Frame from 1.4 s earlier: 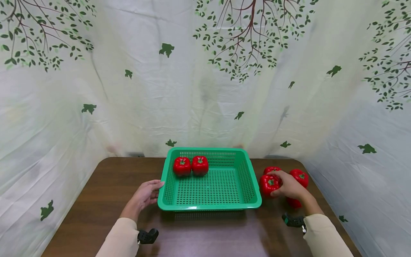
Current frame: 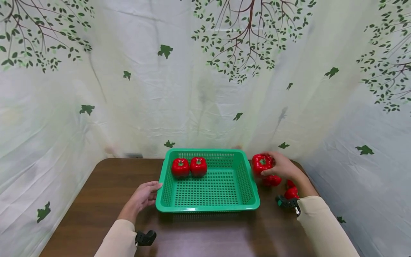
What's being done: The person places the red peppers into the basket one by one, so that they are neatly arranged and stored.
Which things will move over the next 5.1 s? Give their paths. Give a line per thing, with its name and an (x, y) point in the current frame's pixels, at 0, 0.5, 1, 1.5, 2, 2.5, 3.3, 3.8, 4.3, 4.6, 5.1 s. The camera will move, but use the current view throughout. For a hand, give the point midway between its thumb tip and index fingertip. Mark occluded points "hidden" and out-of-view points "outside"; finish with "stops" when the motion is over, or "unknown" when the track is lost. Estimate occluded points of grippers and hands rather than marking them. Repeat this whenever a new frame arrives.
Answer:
red bell pepper: (261, 165) (252, 163) (241, 163) (232, 163) (227, 165) (220, 164) (217, 166) stops
right hand: (255, 164) (245, 160) (235, 160) (225, 162) (219, 163) (213, 162) (211, 163) (211, 163) (211, 163) (214, 163) (221, 163)

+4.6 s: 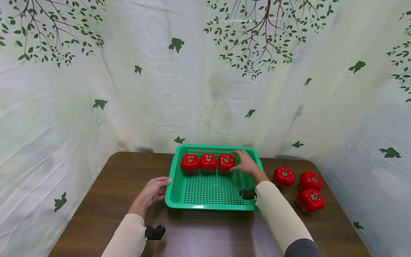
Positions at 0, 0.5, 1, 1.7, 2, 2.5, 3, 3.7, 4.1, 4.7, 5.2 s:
right hand: (225, 161) (232, 162) (242, 166) (266, 173) (276, 175) (289, 181) (297, 189) (300, 199) stops

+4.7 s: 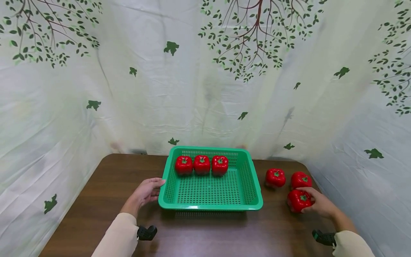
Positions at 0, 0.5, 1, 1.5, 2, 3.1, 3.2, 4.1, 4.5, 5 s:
red bell pepper: (299, 200) (299, 200) (296, 197) (292, 190) (284, 178) (258, 165) (255, 165) (234, 167) (224, 168) (215, 172)
right hand: (293, 200) (293, 200) (289, 196) (284, 188) (278, 176) (252, 164) (249, 163) (226, 165) (217, 166) (207, 170)

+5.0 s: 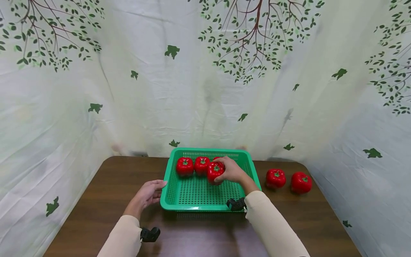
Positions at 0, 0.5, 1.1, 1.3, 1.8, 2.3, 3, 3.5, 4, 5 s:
red bell pepper: (216, 173) (207, 176) (197, 177) (193, 178) (189, 181) (185, 182) stops
right hand: (208, 171) (200, 174) (191, 176) (187, 178) (182, 180) (178, 180) (176, 182) (177, 182) (186, 180) (216, 179)

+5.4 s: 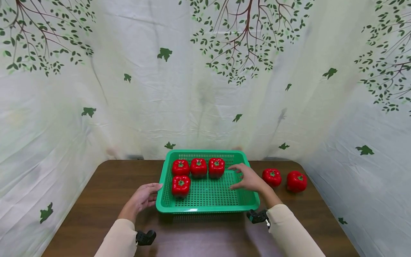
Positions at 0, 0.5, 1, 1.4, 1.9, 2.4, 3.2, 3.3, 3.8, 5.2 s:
red bell pepper: (272, 178) (272, 178) (272, 178) (272, 178) (272, 178) (270, 176) (270, 176) (270, 176) (271, 176) (267, 170)
right hand: (223, 178) (235, 175) (250, 173) (257, 172) (262, 173) (264, 175) (264, 176) (264, 176) (264, 177) (261, 168)

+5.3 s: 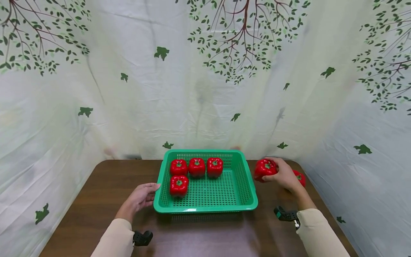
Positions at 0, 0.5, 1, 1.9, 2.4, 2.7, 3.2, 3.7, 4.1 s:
red bell pepper: (265, 170) (258, 168) (247, 168) (227, 174) (217, 176) (212, 177) (205, 179) (201, 182) (200, 185)
right hand: (259, 168) (252, 166) (240, 166) (219, 172) (209, 174) (205, 176) (198, 177) (194, 180) (192, 183)

